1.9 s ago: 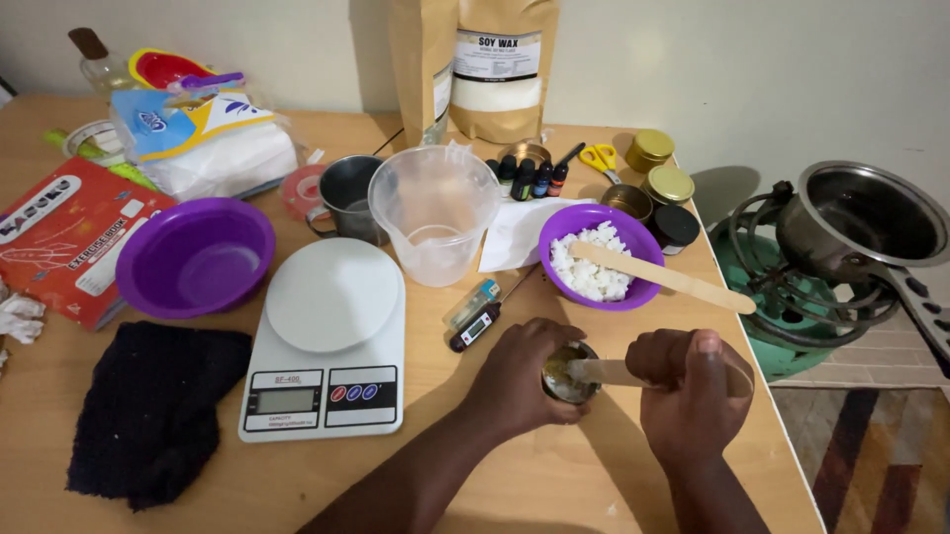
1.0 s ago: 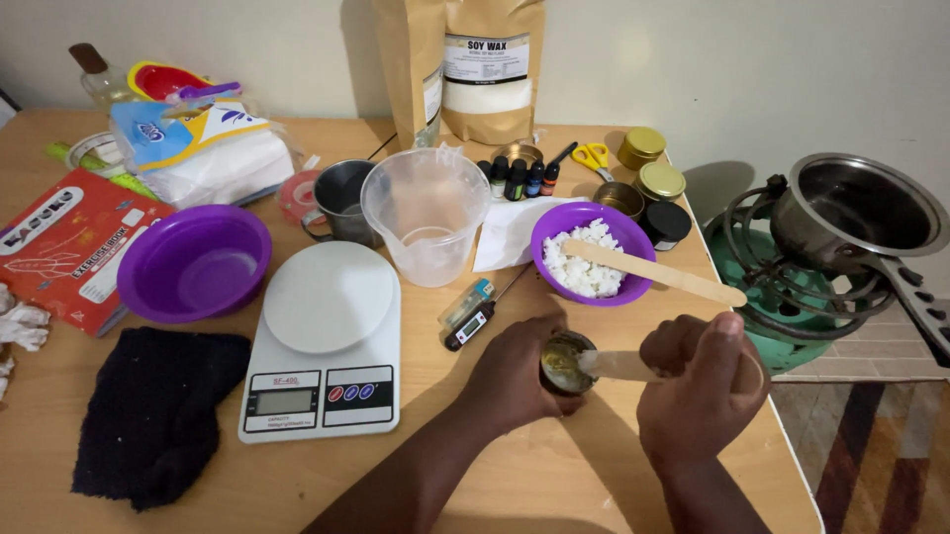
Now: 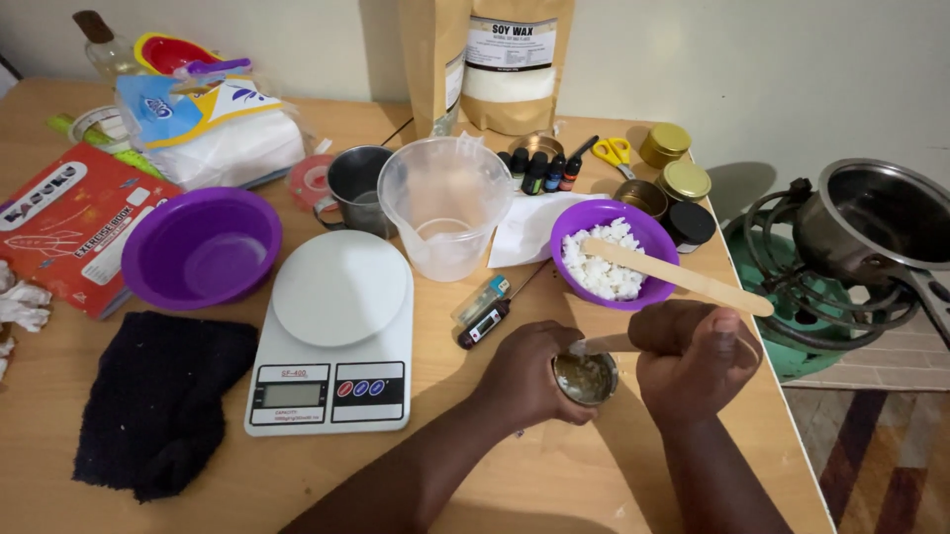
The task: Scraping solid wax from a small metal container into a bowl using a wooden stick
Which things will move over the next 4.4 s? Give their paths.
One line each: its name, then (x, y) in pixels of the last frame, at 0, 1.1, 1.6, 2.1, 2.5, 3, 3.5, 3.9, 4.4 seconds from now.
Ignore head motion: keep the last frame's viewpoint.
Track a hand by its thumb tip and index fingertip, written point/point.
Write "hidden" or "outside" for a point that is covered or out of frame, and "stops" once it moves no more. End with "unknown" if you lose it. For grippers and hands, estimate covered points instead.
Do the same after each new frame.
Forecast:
flat wooden stick: (661, 346) (649, 369) (672, 368) (651, 377) (655, 361) (650, 375) (663, 386) (658, 392) (664, 378)
left hand: (602, 417)/(589, 349) (596, 416)/(586, 379) (588, 433)/(570, 290) (589, 416)/(584, 376) (586, 423)/(588, 378) (590, 437)/(590, 382) (589, 436)/(595, 377) (590, 441)/(595, 375) (588, 428)/(591, 379)
right hand: (731, 314)/(690, 362) (698, 355)/(657, 380) (746, 326)/(714, 381) (702, 361)/(683, 400) (694, 354)/(681, 387) (707, 336)/(674, 385) (703, 378)/(684, 412) (690, 400)/(664, 417) (736, 334)/(677, 381)

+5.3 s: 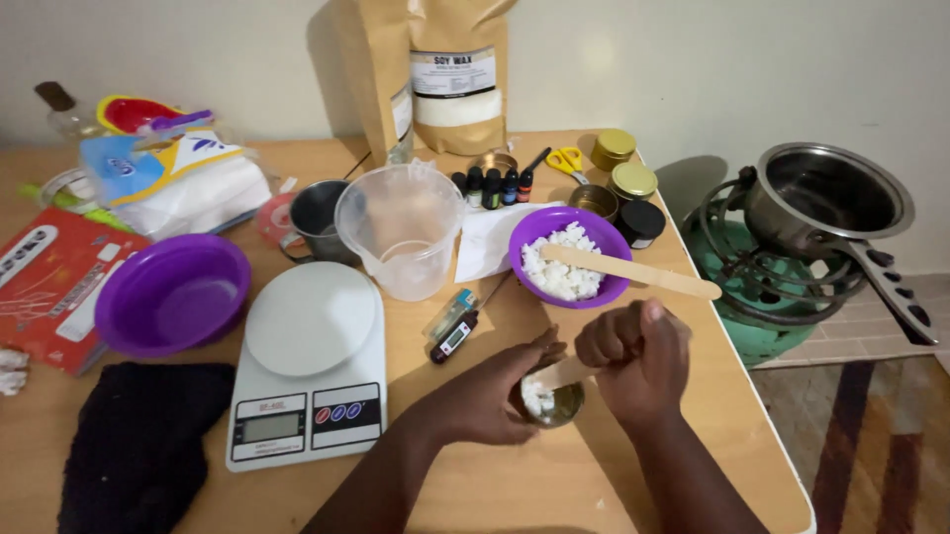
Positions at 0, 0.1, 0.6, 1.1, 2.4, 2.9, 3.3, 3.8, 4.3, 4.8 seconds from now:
flat wooden stick: (601, 359) (611, 364) (620, 380) (598, 359) (588, 373) (627, 395) (591, 434) (604, 417) (590, 421) (617, 380)
left hand: (542, 432)/(555, 329) (555, 456)/(549, 327) (565, 430)/(552, 366) (563, 435)/(549, 395) (561, 460)/(563, 404) (578, 421)/(549, 369) (556, 423)/(540, 368) (568, 414)/(538, 368) (565, 419)/(531, 378) (564, 419)/(549, 361)
right hand: (647, 303)/(646, 351) (664, 316)/(654, 366) (685, 346)/(650, 391) (633, 326)/(605, 367) (598, 351)/(600, 392) (642, 391)/(658, 385) (566, 512)/(595, 486) (595, 398)/(603, 453) (583, 423)/(608, 459) (638, 380)/(653, 399)

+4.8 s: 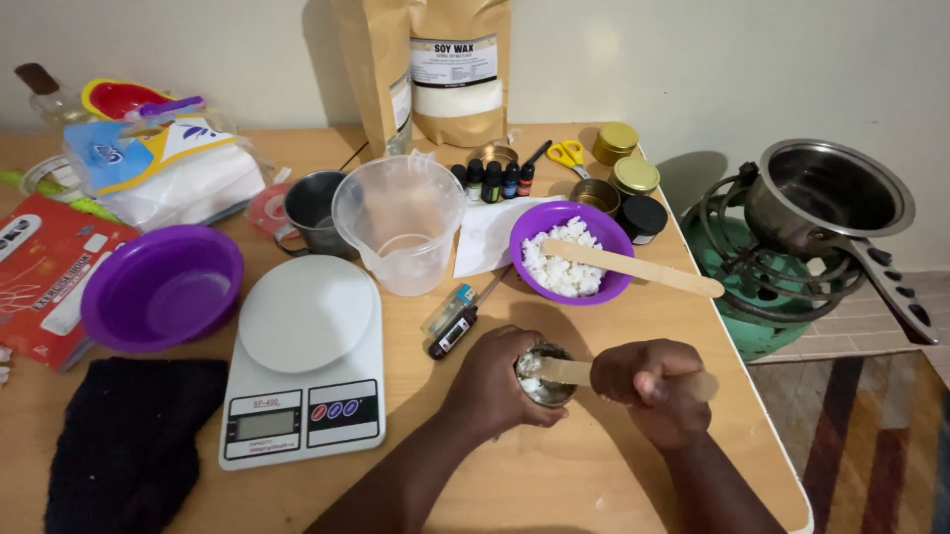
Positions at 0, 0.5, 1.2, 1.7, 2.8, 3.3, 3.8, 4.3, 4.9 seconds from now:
small round metal tin: (546, 375) (547, 373) (553, 395) (553, 392) (547, 379) (543, 364) (566, 342) (599, 216) (590, 209)
flat wooden stick: (620, 377) (603, 402) (595, 352) (601, 362) (618, 410) (633, 405) (708, 368) (704, 239) (668, 240)
left hand: (564, 415)/(549, 357) (571, 409)/(542, 367) (563, 441)/(564, 375) (561, 435)/(564, 359) (563, 419)/(552, 365) (548, 400)/(546, 327) (576, 377)/(586, 304) (612, 234)/(629, 179) (588, 212)/(617, 180)
right hand: (642, 378)/(656, 396) (595, 376)/(606, 360) (618, 301)/(596, 282) (598, 313)/(578, 357) (656, 411)/(613, 415) (617, 375)/(605, 378) (648, 360)/(637, 361) (661, 215)/(652, 226) (631, 213)/(628, 215)

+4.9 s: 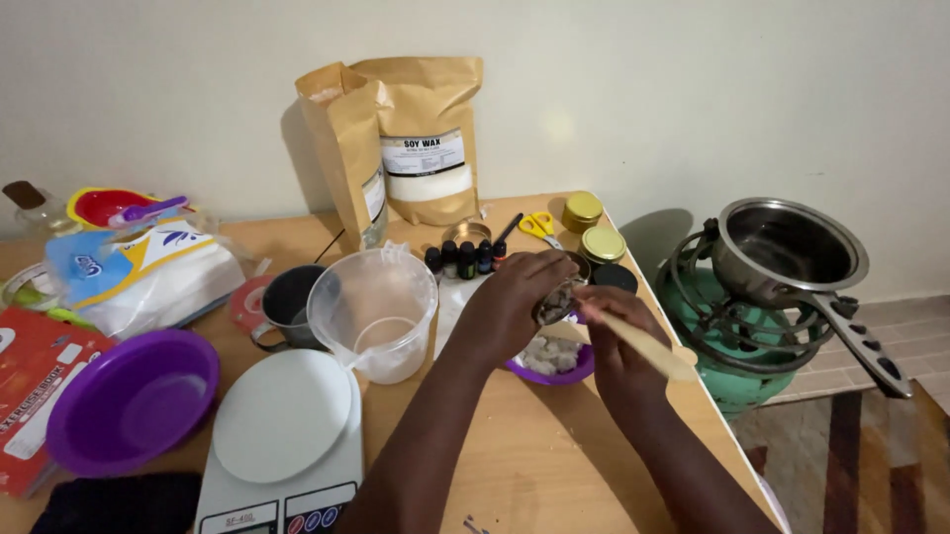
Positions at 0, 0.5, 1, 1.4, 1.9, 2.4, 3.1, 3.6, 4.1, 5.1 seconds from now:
small round metal tin: (554, 297) (557, 295) (546, 288) (551, 294) (547, 295) (543, 292) (548, 292) (551, 295) (549, 290) (542, 274)
flat wooden stick: (626, 332) (652, 303) (667, 308) (639, 308) (649, 298) (654, 320) (657, 315) (643, 307) (671, 300) (658, 301)
left hand: (552, 299)/(575, 269) (542, 289)/(577, 269) (529, 288)/(566, 267) (541, 297)/(574, 279) (532, 296)/(571, 276) (531, 294)/(565, 272) (525, 290)/(565, 265) (534, 301)/(575, 280) (523, 290)/(557, 254) (518, 287)/(548, 247)
right hand: (589, 307)/(587, 308) (629, 285)/(600, 296) (648, 290)/(631, 299) (621, 294)/(586, 297) (607, 292)/(601, 302) (616, 299)/(611, 306) (617, 300)/(613, 305) (631, 294)/(607, 307) (650, 285)/(636, 292) (627, 291)/(619, 300)

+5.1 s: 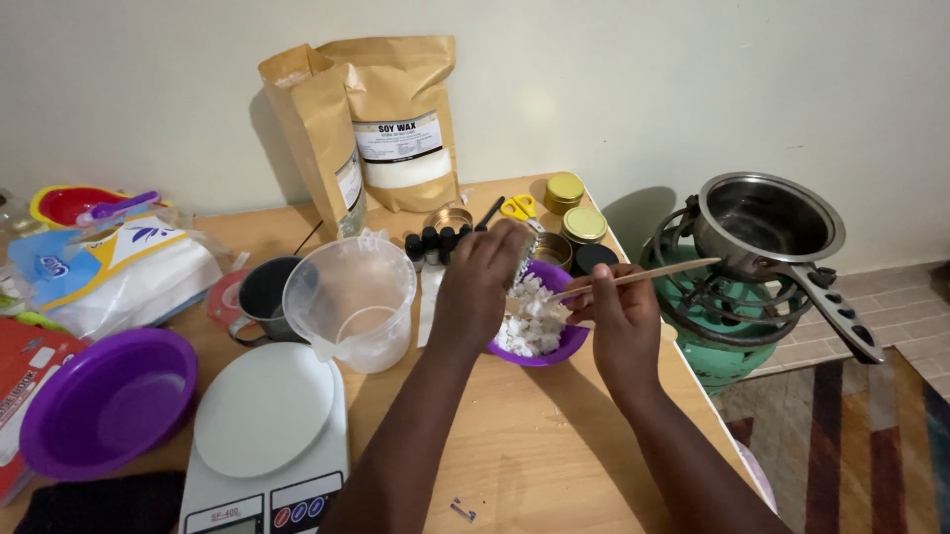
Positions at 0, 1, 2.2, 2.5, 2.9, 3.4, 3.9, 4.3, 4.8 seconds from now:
small round metal tin: (521, 255) (521, 439) (519, 449) stops
flat wooden stick: (635, 277) (605, 292) (449, 345) (448, 351) (456, 352) (449, 356) stops
flat wooden stick: (598, 320) (598, 320) (583, 308) (559, 324) (603, 325) (564, 368) (558, 370) (564, 369) (539, 386)
left hand: (498, 270)/(526, 227) (548, 503)/(495, 381) (429, 326)/(450, 320) (411, 341)/(447, 324) (429, 341)/(462, 329) (423, 347)/(479, 348) (423, 354)/(482, 364) (425, 354)/(474, 360) (422, 345)/(480, 359)
right hand: (605, 269)/(597, 278) (572, 291)/(570, 296) (607, 311)/(617, 274) (545, 313)/(535, 308) (592, 315)/(585, 298) (565, 371)/(549, 347) (556, 378)/(539, 351) (561, 376)/(541, 344) (532, 414)/(521, 370)

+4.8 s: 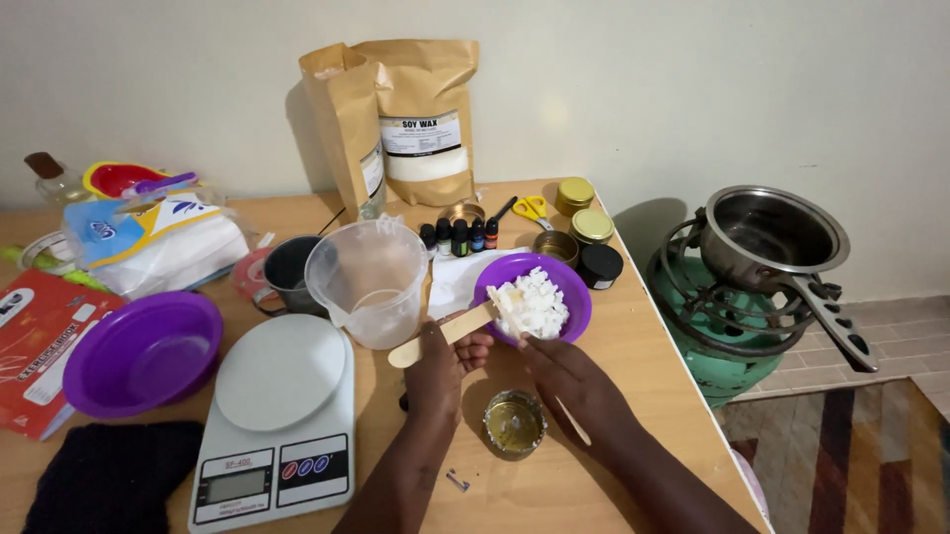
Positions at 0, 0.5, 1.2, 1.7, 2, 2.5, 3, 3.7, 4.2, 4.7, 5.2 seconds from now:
flat wooden stick: (539, 366) (554, 350) (539, 367) (572, 350) (538, 369) (582, 348) (580, 337) (536, 372) (563, 346) (558, 358) (551, 366)
left hand: (431, 321)/(484, 338) (420, 321)/(461, 312) (434, 326)/(476, 324) (428, 317)/(468, 312) (434, 314)/(497, 350) (433, 310)/(466, 300) (457, 319)/(468, 310) (425, 317)/(467, 316) (411, 319)/(456, 308) stops
right hand: (529, 389)/(521, 345) (547, 365)/(535, 334) (530, 383)/(517, 354) (560, 349)/(551, 321) (524, 393)/(522, 357) (567, 345)/(560, 319) (569, 339)/(564, 312) (531, 374)/(516, 350) (553, 357)/(543, 326) (543, 367)/(532, 341) (539, 370)/(528, 347)

